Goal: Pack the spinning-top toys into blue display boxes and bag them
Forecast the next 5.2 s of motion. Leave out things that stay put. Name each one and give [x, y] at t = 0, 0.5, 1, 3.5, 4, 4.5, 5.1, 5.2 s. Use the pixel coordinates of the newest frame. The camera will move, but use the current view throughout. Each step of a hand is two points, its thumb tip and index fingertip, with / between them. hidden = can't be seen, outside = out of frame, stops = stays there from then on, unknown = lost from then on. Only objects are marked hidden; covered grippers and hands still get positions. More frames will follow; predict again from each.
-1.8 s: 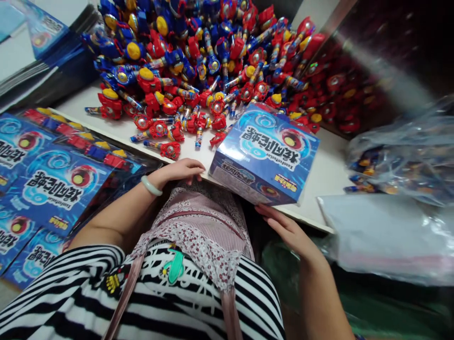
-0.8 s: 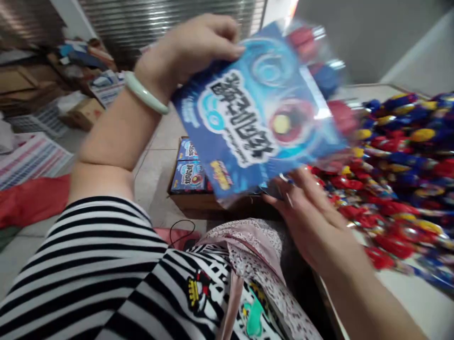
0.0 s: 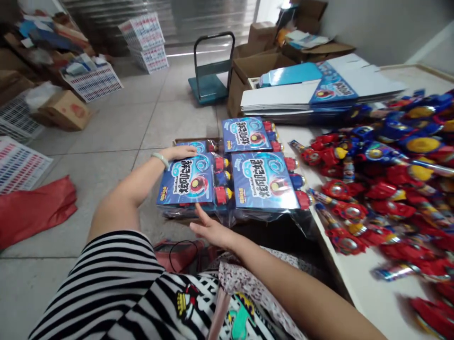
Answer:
left hand: [199, 157]/[194, 157] [187, 155]/[184, 156] [192, 156]/[187, 155] unknown
right hand: [186, 228]/[191, 204] [277, 189]/[284, 175] [275, 184]/[280, 172] unknown

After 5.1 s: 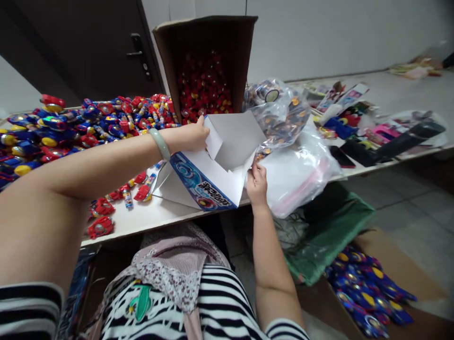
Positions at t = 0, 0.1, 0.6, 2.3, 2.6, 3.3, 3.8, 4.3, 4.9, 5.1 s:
blue display box with tall white lid: [211, 168] [210, 163] [208, 166] [210, 171] [200, 168] [178, 162] [177, 151] [178, 159] [184, 169] [178, 169]
right hand: [249, 170]/[249, 157] [249, 170]/[251, 156] [238, 157]/[231, 157] [228, 170]/[261, 143] unknown

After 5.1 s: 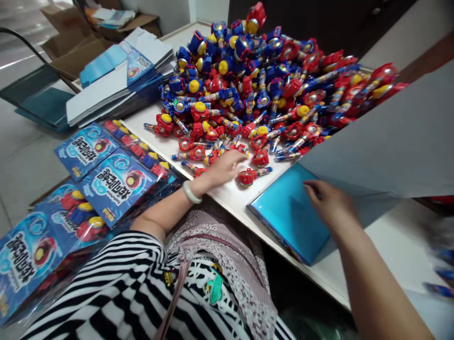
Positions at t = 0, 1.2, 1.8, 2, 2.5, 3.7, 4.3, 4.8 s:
red spinning-top toy: hidden [354, 190] [366, 190] [365, 178] [339, 167] [322, 168] stops
red spinning-top toy: hidden hidden [211, 148] [253, 155] [274, 170] [308, 186] [328, 191] [306, 187]
red spinning-top toy: hidden hidden [196, 145] [234, 151] [259, 165] [278, 168] [270, 164] [267, 168]
right hand: [303, 184]/[298, 181] [332, 189]/[379, 178] [339, 186]/[367, 184] [356, 178]/[357, 175] [316, 166]/[354, 155] [290, 193]/[317, 170] [310, 192]/[335, 181] [298, 192]/[313, 177]

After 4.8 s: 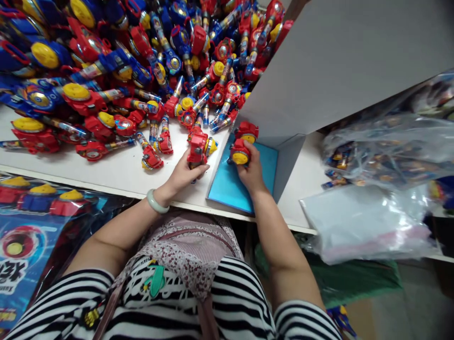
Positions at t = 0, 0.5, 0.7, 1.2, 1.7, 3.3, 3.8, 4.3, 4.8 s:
red spinning-top toy: [200, 147] [251, 188] [256, 174] [245, 177] [235, 169] stops
red spinning-top toy: [199, 165] [199, 165] [198, 164] [182, 158] [191, 197] [230, 195] stops
blue spinning-top toy: hidden hidden hidden hidden hidden [50, 88] [124, 108] [127, 106] [285, 108]
blue spinning-top toy: hidden hidden hidden hidden hidden hidden hidden [105, 103] [241, 105]
left hand: [212, 167]/[203, 160] [216, 192]/[217, 186] [201, 173]/[204, 152] [186, 166]/[185, 151] [195, 211]/[201, 189] [67, 95]/[35, 76] [120, 107]/[119, 97] [101, 123]/[98, 116] [256, 156]/[235, 143]
right hand: [236, 159]/[243, 141] [231, 194]/[261, 167] [243, 178]/[273, 162] [235, 182]/[251, 164] [227, 210]/[252, 173] unknown

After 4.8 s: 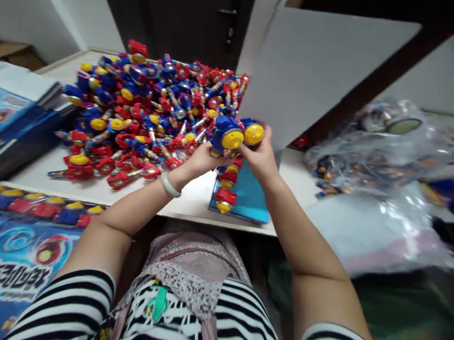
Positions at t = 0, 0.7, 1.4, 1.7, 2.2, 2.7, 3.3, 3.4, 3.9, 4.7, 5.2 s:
blue spinning-top toy: [252, 133] [250, 162] stops
blue spinning-top toy: [228, 135] [235, 144] [280, 157] [277, 166] [267, 165] stops
blue spinning-top toy: hidden hidden hidden hidden hidden [151, 121] [249, 143] [290, 157] [263, 174] [253, 177] [253, 177]
blue spinning-top toy: hidden hidden hidden hidden hidden hidden hidden hidden [133, 141] [140, 135] [255, 148]
left hand: [238, 163]/[224, 157] [245, 163]/[239, 158] [253, 163]/[259, 157] [253, 163]/[259, 161] [255, 155]/[261, 150] [154, 133]/[148, 127] [188, 152]/[186, 140] [158, 141]/[158, 135] [157, 151]/[149, 149] [157, 146]/[157, 147] [224, 172]/[226, 172]
right hand: [234, 142]/[252, 117] [256, 168]/[255, 151] [276, 160]/[285, 142] [274, 170]/[275, 156] [258, 171]/[266, 150] [253, 161]/[250, 151] [235, 153]/[258, 127] [263, 165]/[296, 145] [256, 182]/[267, 167] [266, 179]/[269, 162] [233, 156]/[263, 127]

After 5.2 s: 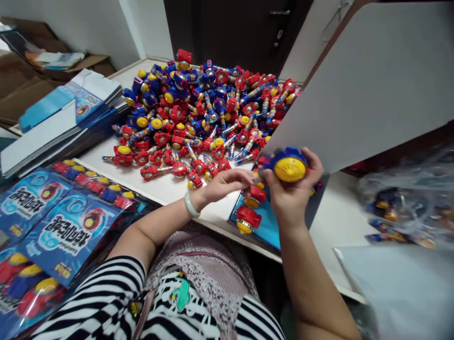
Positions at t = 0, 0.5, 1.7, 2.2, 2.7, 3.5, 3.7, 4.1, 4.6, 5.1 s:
blue spinning-top toy: [287, 165] [378, 212] [319, 214] [299, 211] [301, 208] [306, 202] stops
blue spinning-top toy: hidden [199, 126] [266, 171] [269, 179] [317, 210] [291, 217] [297, 219] [275, 213] [277, 209] hidden
blue spinning-top toy: hidden hidden hidden hidden hidden [215, 120] [215, 120] [215, 120] [211, 113] [244, 153]
left hand: [246, 185]/[249, 185] [201, 135]/[201, 121] [256, 151]/[266, 159] [264, 162]/[268, 170] [295, 189]/[287, 186] [226, 161]/[225, 160] [220, 154]/[217, 154] [213, 149]/[212, 148] [211, 121]/[207, 115] [207, 154]/[204, 155]
right hand: [259, 169]/[301, 142] [342, 214]/[386, 201] [312, 218]/[319, 201] [303, 216]/[298, 198] [298, 224]/[324, 196] [285, 227]/[297, 213] [285, 225]/[303, 213] [274, 220]/[277, 200] [293, 240]/[295, 225] [249, 188]/[275, 156]

